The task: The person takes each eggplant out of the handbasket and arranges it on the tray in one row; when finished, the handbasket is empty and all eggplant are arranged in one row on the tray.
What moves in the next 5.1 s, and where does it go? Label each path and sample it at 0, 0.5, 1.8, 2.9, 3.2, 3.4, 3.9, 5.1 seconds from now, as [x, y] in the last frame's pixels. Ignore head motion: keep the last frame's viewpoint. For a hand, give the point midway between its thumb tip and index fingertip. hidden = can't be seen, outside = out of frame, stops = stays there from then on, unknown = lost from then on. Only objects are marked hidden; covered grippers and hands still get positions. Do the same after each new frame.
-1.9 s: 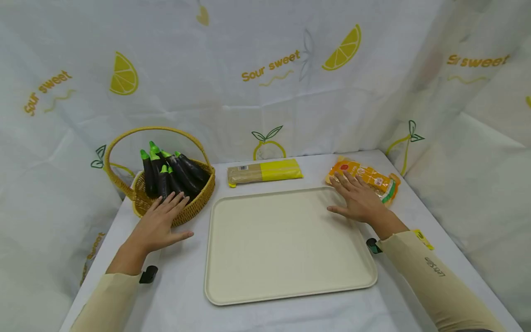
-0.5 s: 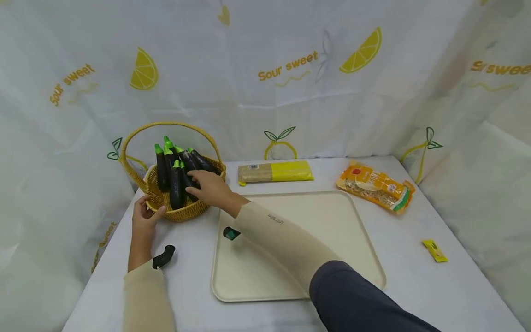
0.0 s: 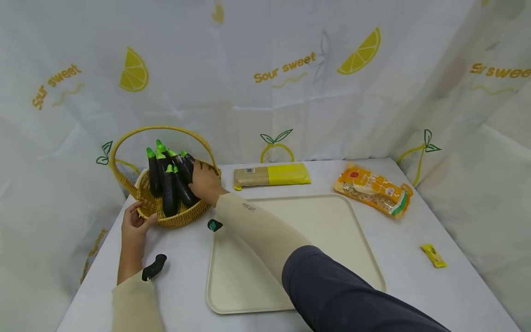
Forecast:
dark-stemmed eggplant: [187, 172] [190, 170] [235, 225] [222, 237] stops
green-stemmed eggplant: [184, 191] [184, 191] [184, 191] [184, 191] [187, 192] [185, 192] [184, 191] [241, 228]
right hand: [196, 173] [196, 174] [237, 220] [216, 198] [187, 184] [185, 186] [188, 184] [246, 215]

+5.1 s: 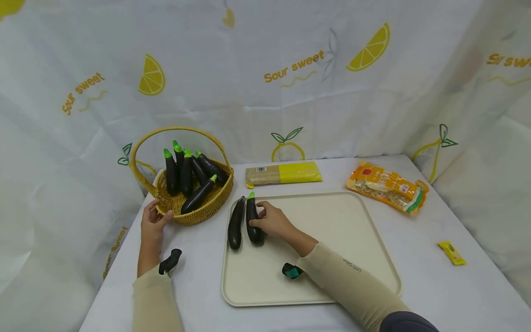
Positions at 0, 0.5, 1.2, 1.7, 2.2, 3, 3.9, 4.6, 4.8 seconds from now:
green-stemmed eggplant: [197, 196] [197, 196] [197, 196] [191, 200] [197, 189] [215, 179] [265, 206] [263, 219] [264, 219]
right hand: [259, 213] [257, 212] [204, 180] [203, 194] [195, 185] [224, 169] [273, 193] [269, 202] [270, 203]

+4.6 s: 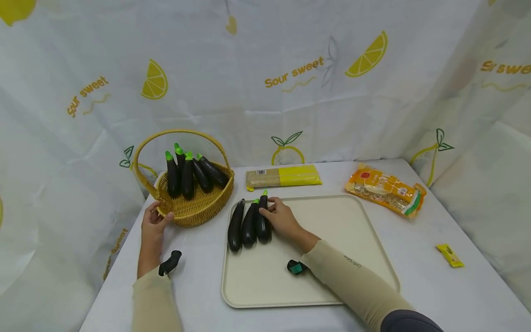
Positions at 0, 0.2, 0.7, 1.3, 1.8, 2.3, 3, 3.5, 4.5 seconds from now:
green-stemmed eggplant: [214, 172] [214, 172] [214, 172] [208, 165] [207, 165] [207, 166] [203, 173] [212, 224] [197, 280]
right hand: [269, 204] [270, 205] [262, 190] [209, 172] [214, 169] [214, 171] [213, 169] [226, 187] [204, 275]

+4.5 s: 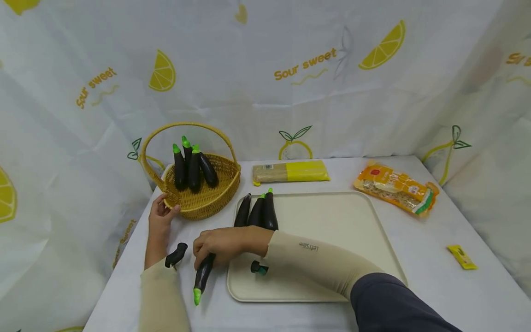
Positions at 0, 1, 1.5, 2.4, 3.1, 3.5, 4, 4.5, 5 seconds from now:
green-stemmed eggplant: [203, 274] [283, 211] [288, 216] [287, 221] stops
green-stemmed eggplant: [194, 172] [194, 172] [194, 172] [194, 172] [194, 175] [190, 184] [187, 189] [184, 180] [203, 181]
right hand: [210, 269] [286, 201] [292, 204] [217, 172] [200, 153] [200, 164] [198, 169] [192, 164] [205, 163]

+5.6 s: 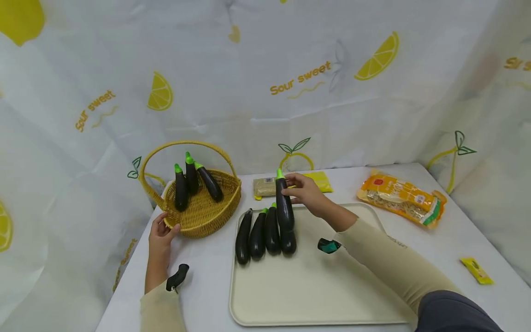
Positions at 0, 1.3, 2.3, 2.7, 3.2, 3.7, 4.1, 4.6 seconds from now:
green-stemmed eggplant: [284, 203] [302, 233] [295, 240] stops
green-stemmed eggplant: [211, 184] [211, 184] [207, 179] [206, 179] [207, 180] [234, 191] [291, 199] [316, 227]
right hand: [287, 184] [301, 209] [213, 179] [215, 184] [215, 177] [240, 186] [296, 197] [321, 222]

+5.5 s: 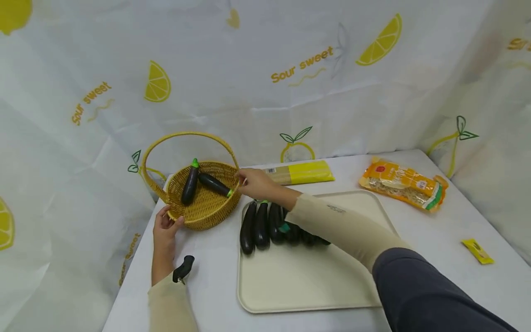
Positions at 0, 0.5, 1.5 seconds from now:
right hand: [241, 185] [224, 187] [223, 189]

